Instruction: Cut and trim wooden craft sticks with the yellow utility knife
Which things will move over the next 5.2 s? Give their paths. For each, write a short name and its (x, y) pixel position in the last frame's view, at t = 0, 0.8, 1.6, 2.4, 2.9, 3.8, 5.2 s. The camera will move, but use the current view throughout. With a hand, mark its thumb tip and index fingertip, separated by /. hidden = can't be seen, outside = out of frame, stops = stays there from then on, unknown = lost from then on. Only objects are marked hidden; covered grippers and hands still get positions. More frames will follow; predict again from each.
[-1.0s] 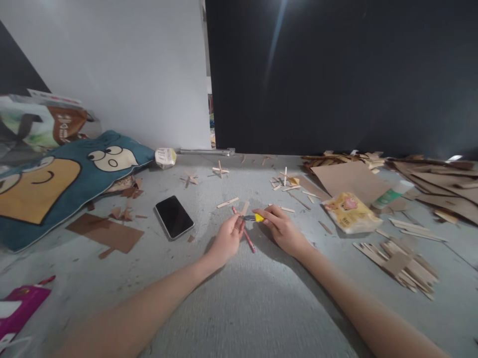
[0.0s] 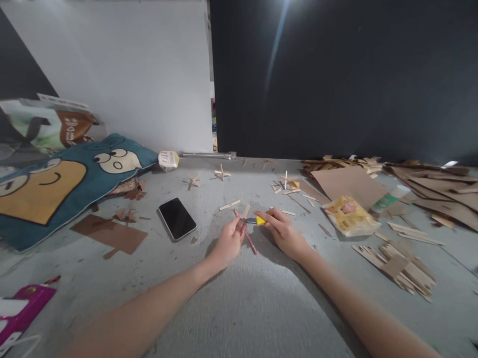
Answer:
yellow and black utility knife: (263, 221) (264, 223) (263, 219) (273, 215) (268, 220) stops
right hand: (266, 221)/(252, 213) (266, 223)/(251, 214) (267, 221)/(254, 209) (275, 217)/(264, 210) (268, 223)/(260, 219) stops

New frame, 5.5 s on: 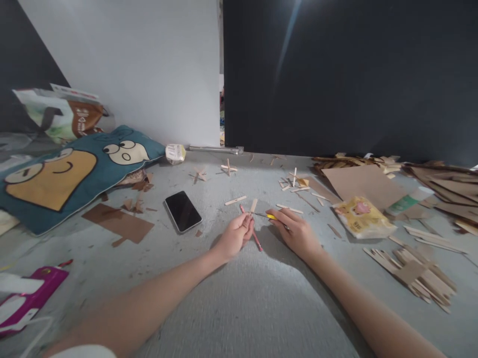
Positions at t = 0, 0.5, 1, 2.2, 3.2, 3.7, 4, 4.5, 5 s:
right hand: (273, 220)/(264, 216) (275, 219)/(267, 217) (275, 218)/(267, 216) (273, 216)/(264, 214) (272, 218)/(264, 217) (271, 217)/(263, 215) (271, 216)/(263, 214) (276, 218)/(265, 212) (281, 216)/(271, 207)

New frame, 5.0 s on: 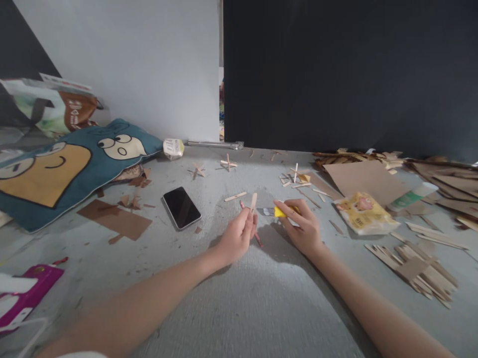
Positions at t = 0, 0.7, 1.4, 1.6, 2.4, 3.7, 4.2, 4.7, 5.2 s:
wooden craft stick: (252, 207) (261, 213) (251, 204) (251, 204) (252, 206) (253, 207) (254, 207) (261, 219) (262, 218)
left hand: (254, 213)/(253, 228) (262, 223)/(260, 234) (254, 208)/(250, 222) (255, 208)/(251, 222) (256, 210)/(251, 224) (258, 211)/(250, 225) (260, 212)/(252, 227) (264, 224)/(256, 237) (260, 225)/(257, 231)
right hand: (282, 212)/(272, 203) (267, 215)/(268, 221) (273, 215)/(267, 214) (273, 214)/(267, 213) (273, 216)/(263, 211) (272, 217)/(264, 215) (275, 210)/(273, 202) (267, 214)/(268, 212) (268, 209)/(277, 218)

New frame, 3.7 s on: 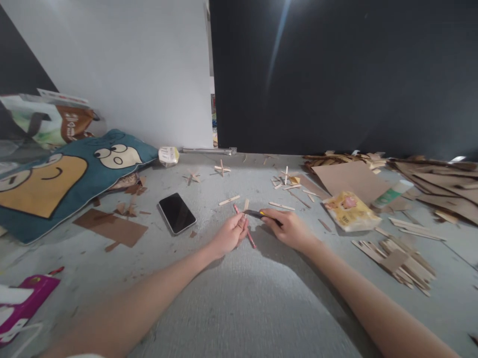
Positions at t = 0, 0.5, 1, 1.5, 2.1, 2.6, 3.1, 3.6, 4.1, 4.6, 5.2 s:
yellow and black utility knife: (267, 216) (274, 209) (271, 212) (274, 212) (270, 216) (277, 238) (277, 240) (276, 240) (271, 240) (271, 239) (265, 232)
wooden craft stick: (246, 210) (246, 210) (253, 221) (254, 220) (248, 220) (252, 224) stops
left hand: (250, 214)/(243, 228) (251, 215)/(245, 229) (256, 226)/(249, 239) (253, 227)/(251, 234) (236, 230)/(244, 231) (236, 235)/(244, 233) (235, 237)/(244, 231) (232, 236)/(242, 229) (232, 236)/(240, 232) (248, 229)/(245, 235) (247, 228)/(244, 233)
right hand: (264, 219)/(257, 218) (266, 212)/(265, 204) (259, 216)/(260, 214) (259, 211)/(269, 220) (266, 220)/(261, 212) (275, 240)/(266, 229) (274, 243)/(263, 230) (273, 242)/(262, 230) (271, 243)/(260, 229) (274, 244)/(261, 230) (270, 239)/(256, 225)

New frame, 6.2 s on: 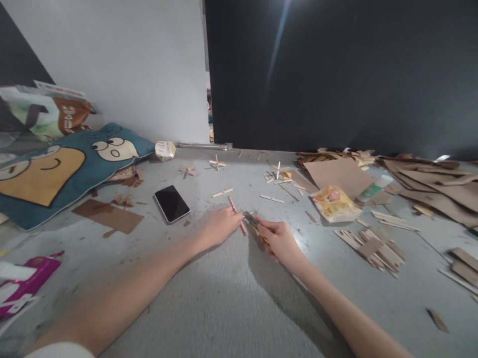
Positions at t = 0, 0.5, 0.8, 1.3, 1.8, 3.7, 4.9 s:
yellow and black utility knife: (258, 233) (277, 222) (272, 217) (273, 216) (269, 220) (236, 237) (257, 213)
wooden craft stick: (246, 215) (244, 209) (252, 221) (254, 215) (254, 223) (229, 202) (238, 201)
left hand: (238, 220)/(237, 226) (234, 216)/(236, 221) (247, 225)/(245, 230) (253, 223)/(250, 233) (254, 228)/(253, 236) (234, 205)/(234, 213) (241, 206)/(243, 201)
right hand: (254, 225)/(249, 220) (271, 210)/(272, 217) (260, 214)/(267, 222) (260, 216)/(266, 227) (254, 221)/(259, 229) (245, 294)/(206, 267) (255, 213)/(250, 210)

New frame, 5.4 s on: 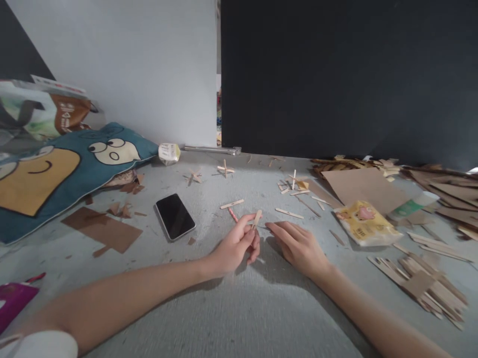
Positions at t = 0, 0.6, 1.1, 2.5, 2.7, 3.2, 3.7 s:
yellow and black utility knife: (273, 230) (280, 228) (300, 215) (263, 229) (288, 244) (277, 244) (275, 245)
wooden craft stick: (255, 222) (258, 220) (253, 231) (240, 209) (235, 205) (240, 211) (241, 211)
left hand: (259, 228)/(263, 221) (256, 225)/(253, 228) (246, 221)/(244, 232) (250, 211)/(247, 218) (246, 208)/(240, 214) (250, 216)/(247, 212) (251, 217)/(247, 213)
right hand: (280, 234)/(263, 227) (279, 231)/(270, 224) (293, 225)/(283, 224) (256, 223)/(261, 217) (267, 226)/(267, 226) (262, 232)/(250, 223) (261, 232)/(250, 224)

